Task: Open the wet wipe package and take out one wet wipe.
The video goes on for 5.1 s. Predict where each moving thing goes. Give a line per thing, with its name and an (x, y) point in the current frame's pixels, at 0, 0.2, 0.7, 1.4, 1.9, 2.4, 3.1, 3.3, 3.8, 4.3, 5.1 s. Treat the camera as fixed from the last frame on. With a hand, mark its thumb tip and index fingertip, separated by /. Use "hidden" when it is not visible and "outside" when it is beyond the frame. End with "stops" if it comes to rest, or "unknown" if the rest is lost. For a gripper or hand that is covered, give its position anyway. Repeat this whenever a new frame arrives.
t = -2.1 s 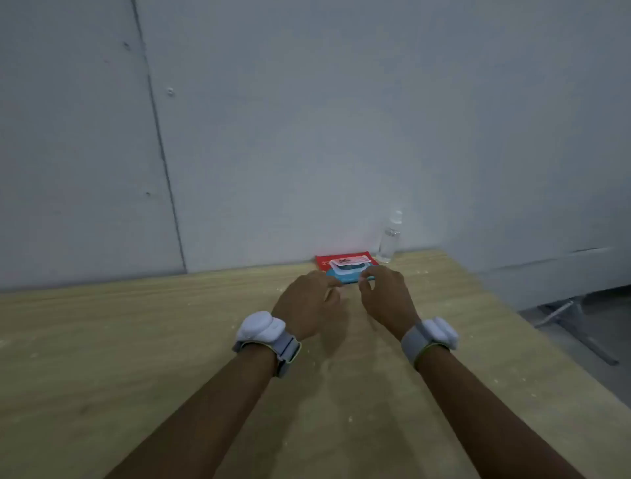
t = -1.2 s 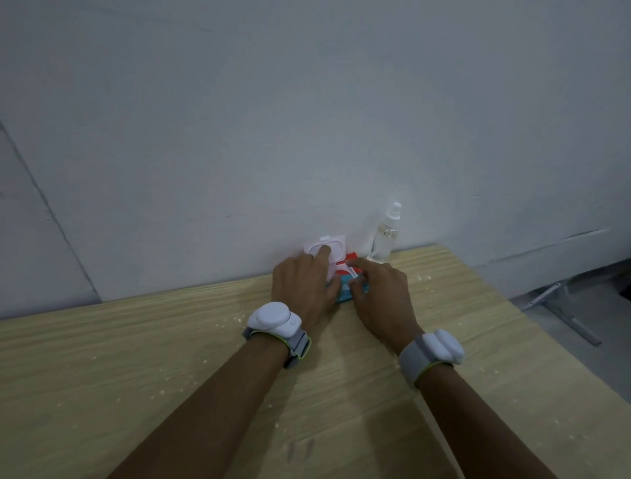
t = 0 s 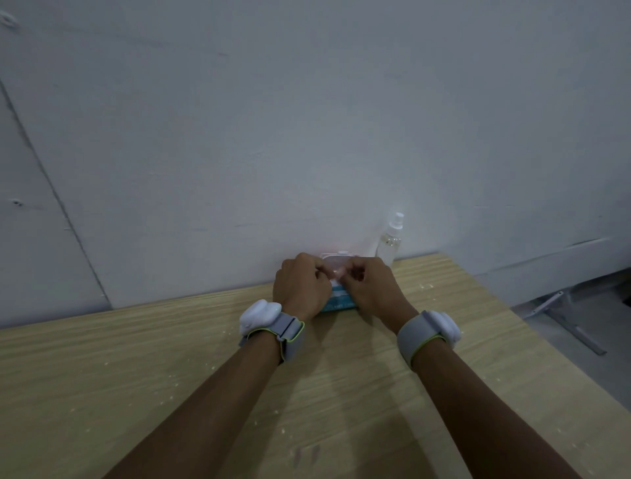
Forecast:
white wet wipe: hidden hidden hidden hidden hidden hidden (332, 278) (333, 278) (337, 275) (340, 288) (334, 296)
left hand: (317, 272)/(335, 275) (319, 276)/(334, 279) (317, 279)/(332, 278) (321, 282)/(329, 281) (322, 284)/(330, 281) (337, 278)/(333, 281) (323, 278)/(325, 280) (319, 276)/(322, 277) (334, 273)/(326, 274) (324, 284)/(331, 283) (332, 292)/(327, 286)
right hand: (339, 273)/(339, 279) (341, 276)/(338, 279) (344, 284)/(342, 286) (336, 284)/(340, 284) (332, 284)/(333, 285) (338, 276)/(336, 281) (337, 285)/(340, 283) (342, 282)/(345, 280) (349, 271)/(343, 267) (356, 280)/(338, 278) (336, 289)/(331, 287)

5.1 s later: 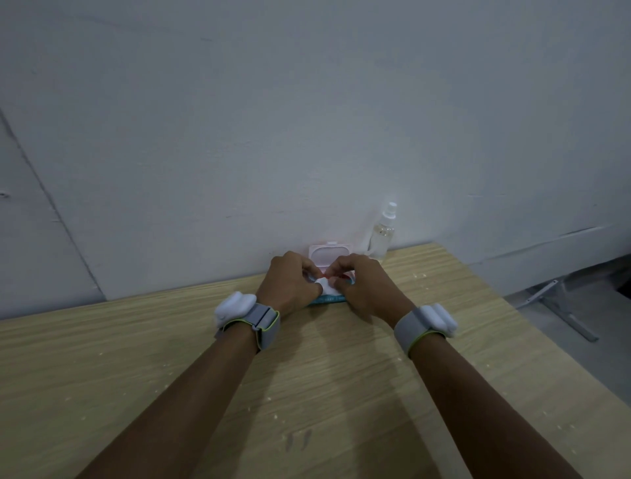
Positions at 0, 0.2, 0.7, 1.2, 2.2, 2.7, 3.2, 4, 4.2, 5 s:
white wet wipe: (328, 286) (329, 286) (330, 286) (336, 286) (331, 283) (341, 279) (336, 273) (326, 272) (331, 272) (335, 272)
left hand: (326, 283)/(321, 277) (329, 282)/(322, 277) (326, 285)/(323, 279) (328, 280)/(325, 280) (320, 270)/(322, 275) (328, 272)/(326, 273) (314, 269)/(317, 272) (326, 275)/(325, 270) (324, 278)/(321, 276) (322, 278)/(320, 285)
right hand: (331, 280)/(326, 277) (333, 279)/(329, 279) (347, 277)/(341, 278) (345, 282)/(341, 277) (339, 281)/(337, 282) (362, 276)/(352, 279) (365, 269)/(354, 270) (330, 260)/(329, 264) (334, 253)/(332, 260) (349, 256)/(342, 253)

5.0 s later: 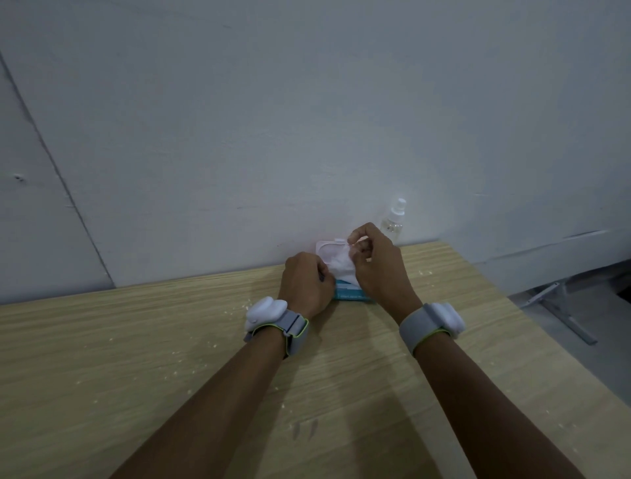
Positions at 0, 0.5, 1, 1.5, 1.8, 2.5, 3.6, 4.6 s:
white wet wipe: (342, 266) (341, 268) (346, 274) (345, 275) (349, 268) (346, 262) (382, 255) (359, 271)
left hand: (329, 271)/(327, 278) (331, 273)/(329, 264) (337, 278)/(338, 267) (342, 282)/(341, 274) (345, 284)/(335, 278) (345, 279)/(333, 256) (339, 276)/(327, 269) (313, 268)/(313, 252)
right hand: (357, 251)/(350, 247) (337, 272)/(339, 268) (353, 265)/(351, 264) (359, 271)/(353, 271) (377, 256)/(367, 252) (367, 245)/(362, 243) (399, 238)/(385, 233) (361, 253)/(352, 240)

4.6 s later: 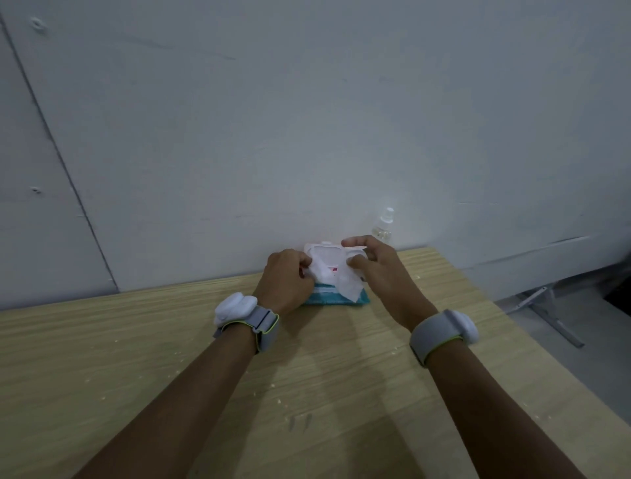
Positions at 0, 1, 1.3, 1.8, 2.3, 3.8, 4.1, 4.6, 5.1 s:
red and blue wet wipe package: (330, 284) (317, 281) (321, 272) (328, 274) (330, 272) (330, 272) (327, 273) (327, 275) (321, 274)
white wet wipe: (349, 276) (332, 310) stops
left hand: (307, 273)/(307, 258) (303, 270)/(314, 264) (308, 259)/(316, 251) (308, 267)/(318, 259) (313, 261)/(318, 250) (309, 263)/(314, 254) (305, 268)/(312, 256) (308, 280)/(326, 270) (319, 285)/(329, 285)
right hand: (351, 258)/(343, 246) (319, 273)/(317, 262) (334, 261)/(327, 259) (352, 283)/(326, 268) (354, 279)/(331, 266) (324, 291)/(322, 271) (340, 285)/(327, 268) (352, 277)/(341, 263) (338, 270)/(331, 234)

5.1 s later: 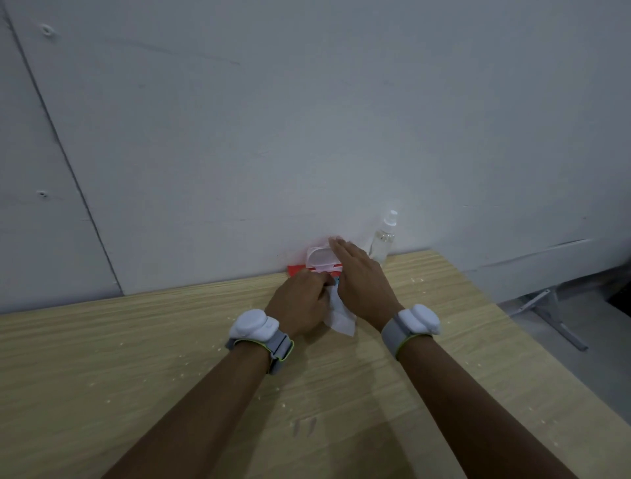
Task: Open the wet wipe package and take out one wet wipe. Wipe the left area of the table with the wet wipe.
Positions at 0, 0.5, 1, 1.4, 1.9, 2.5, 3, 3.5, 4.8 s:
red and blue wet wipe package: (325, 278) (330, 277) (319, 289) (319, 289) (319, 289) (319, 289) hidden hidden hidden
white wet wipe: (339, 313) (330, 307) (311, 278) (249, 284) (34, 327) outside outside outside outside
left hand: (324, 289)/(333, 288) (318, 282)/(326, 282) (292, 250)/(304, 253) (243, 285)/(243, 258) (21, 316)/(43, 300) outside outside outside outside
right hand: (342, 274)/(335, 237) (345, 294)/(333, 286) (334, 253)/(322, 255) (269, 270)/(264, 266) (114, 312)/(79, 302) outside outside outside outside

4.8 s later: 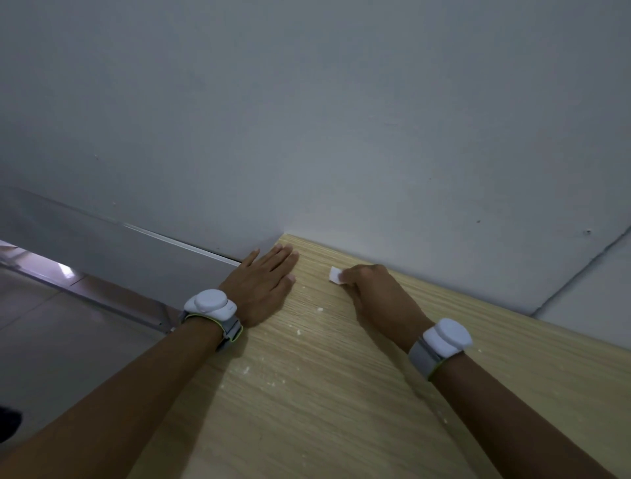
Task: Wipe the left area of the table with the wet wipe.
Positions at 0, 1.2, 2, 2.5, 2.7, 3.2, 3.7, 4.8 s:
white wet wipe: (337, 276) (320, 260) (319, 267) (339, 273) (331, 280) (323, 295) (309, 257) (320, 260)
left hand: (290, 274)/(295, 250) (289, 273)/(293, 249) (285, 273)/(289, 250) (282, 279)/(290, 260) (276, 288)/(286, 264) (278, 285)/(289, 264) (281, 279)/(285, 255) (281, 277)/(283, 252)
right hand: (349, 284)/(338, 284) (329, 269)/(322, 280) (334, 281)/(319, 282) (354, 286)/(345, 295) (349, 294)/(343, 290) (334, 303)/(320, 299) (313, 276)/(311, 255) (327, 276)/(323, 255)

